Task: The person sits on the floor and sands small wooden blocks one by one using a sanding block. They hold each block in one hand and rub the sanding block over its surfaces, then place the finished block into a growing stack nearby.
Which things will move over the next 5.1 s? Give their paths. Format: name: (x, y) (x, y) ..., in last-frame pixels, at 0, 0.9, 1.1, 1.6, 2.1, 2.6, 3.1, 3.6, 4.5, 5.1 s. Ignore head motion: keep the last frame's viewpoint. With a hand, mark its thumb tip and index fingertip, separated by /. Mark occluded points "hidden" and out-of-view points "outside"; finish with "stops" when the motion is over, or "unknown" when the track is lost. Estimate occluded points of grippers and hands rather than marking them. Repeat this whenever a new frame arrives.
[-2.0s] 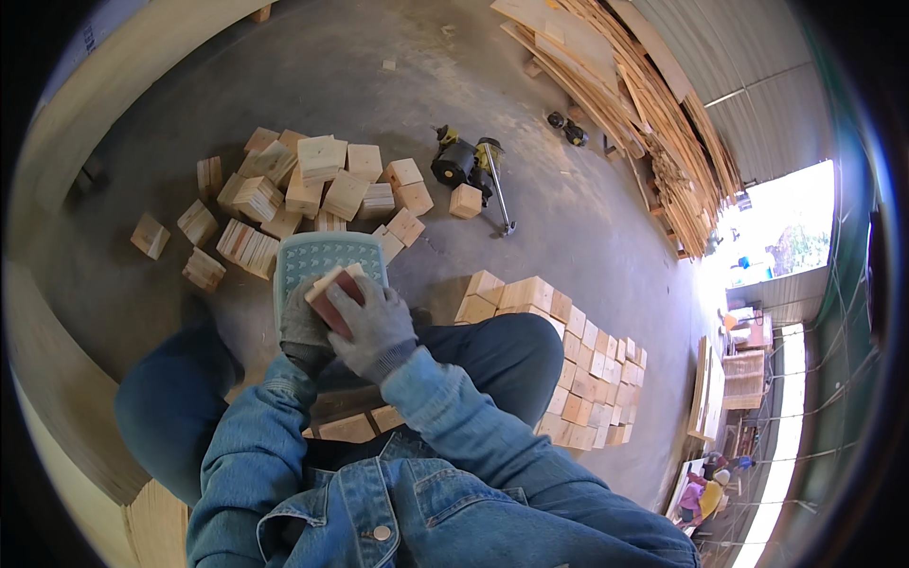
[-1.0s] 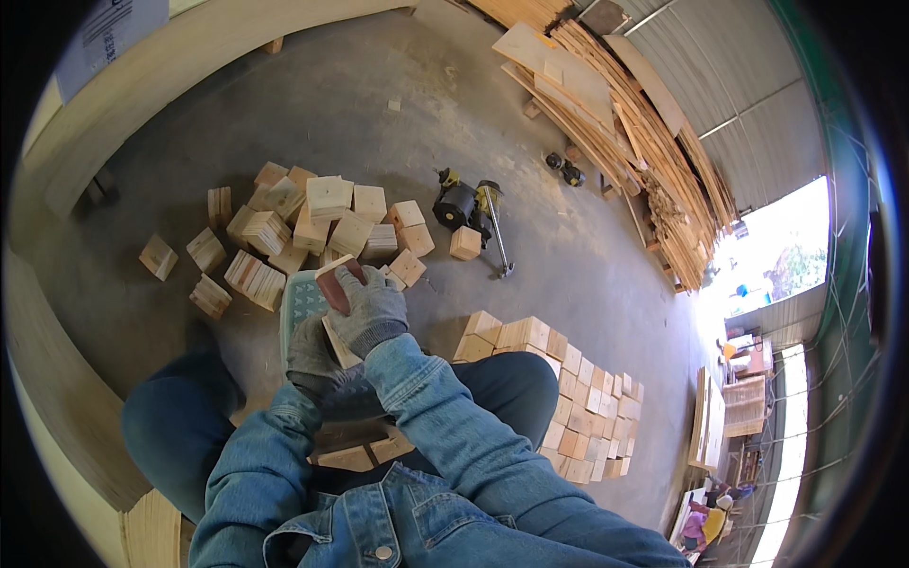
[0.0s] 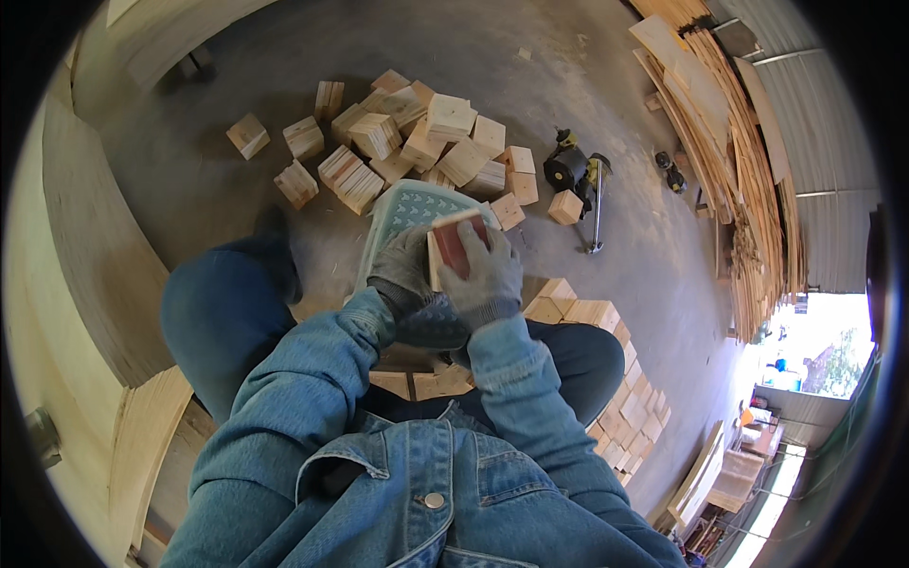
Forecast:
red sandpaper sanding block: (462, 240) (450, 267) (451, 297) (448, 229) (462, 258) (463, 286) (469, 261) (508, 263) (523, 266) (514, 264)
layered wooden block: (438, 261) (444, 240) (453, 251) (430, 257) (439, 252) (447, 250) (435, 251) (422, 242) (422, 243) (430, 255)
left hand: (443, 281)/(431, 231) (440, 276)/(431, 230) (438, 275)/(427, 230) (438, 272)/(429, 230) (440, 282)/(428, 231) (439, 280)/(428, 229) (433, 280)/(426, 230) (410, 284)/(385, 206) (421, 275)/(410, 197) (415, 290)/(424, 222)
right hand: (443, 271)/(462, 224) (438, 297)/(454, 250) (438, 331)/(451, 281) (436, 256)/(454, 214) (450, 288)/(466, 241) (450, 322)/(467, 273) (455, 295)/(479, 249) (487, 290)/(524, 254) (503, 291)/(536, 258) (495, 289)/(524, 255)

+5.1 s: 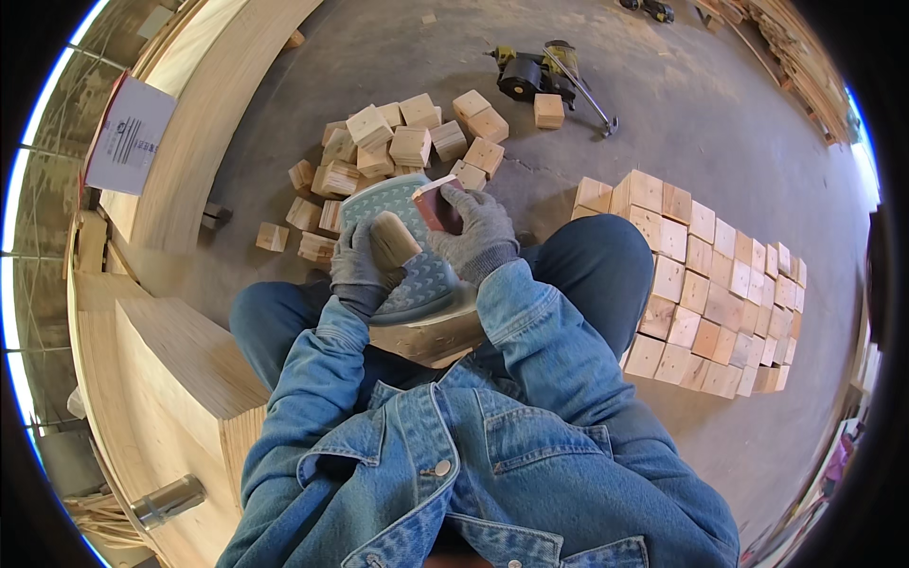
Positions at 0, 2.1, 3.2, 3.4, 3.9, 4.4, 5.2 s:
red sandpaper sanding block: (439, 206) (451, 222) (408, 215) (419, 259) (385, 185) (411, 229) (416, 226)
layered wooden block: (393, 240) (405, 229) stops
left hand: (401, 273)/(367, 220) (412, 267)/(368, 219) (422, 248)/(394, 214) stops
right hand: (431, 238)/(448, 191) (446, 254)/(459, 205) (404, 243)/(403, 198) (420, 286)/(413, 241) (383, 213)/(388, 173) (410, 252)/(403, 210) (415, 251)/(410, 208)

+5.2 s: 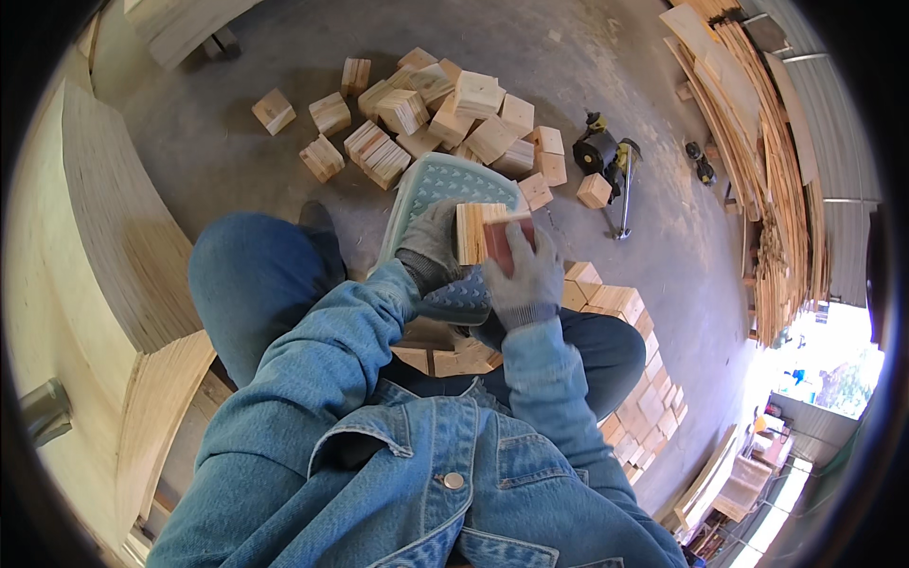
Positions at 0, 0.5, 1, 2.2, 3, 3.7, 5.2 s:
red sandpaper sanding block: (508, 243) (506, 241) (497, 179) (473, 269) (479, 272) (478, 276) (489, 260)
right hand: (490, 262)/(514, 223) (486, 265)/(514, 225) (473, 202)/(498, 166) (456, 297)/(474, 252) (461, 298)/(478, 252) (461, 303)/(479, 257) (475, 287)/(494, 241)

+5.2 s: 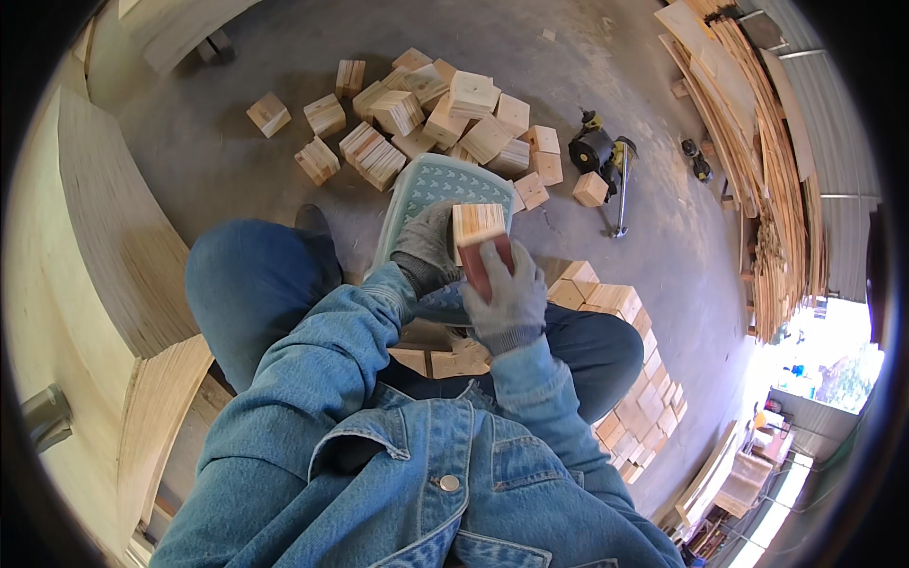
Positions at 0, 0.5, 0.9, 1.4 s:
red sandpaper sanding block: (486, 261) (500, 176) (499, 280) (505, 194)
right hand: (472, 288)/(491, 243) (484, 203)/(507, 166) (485, 306)/(505, 264) (488, 221)/(514, 181)

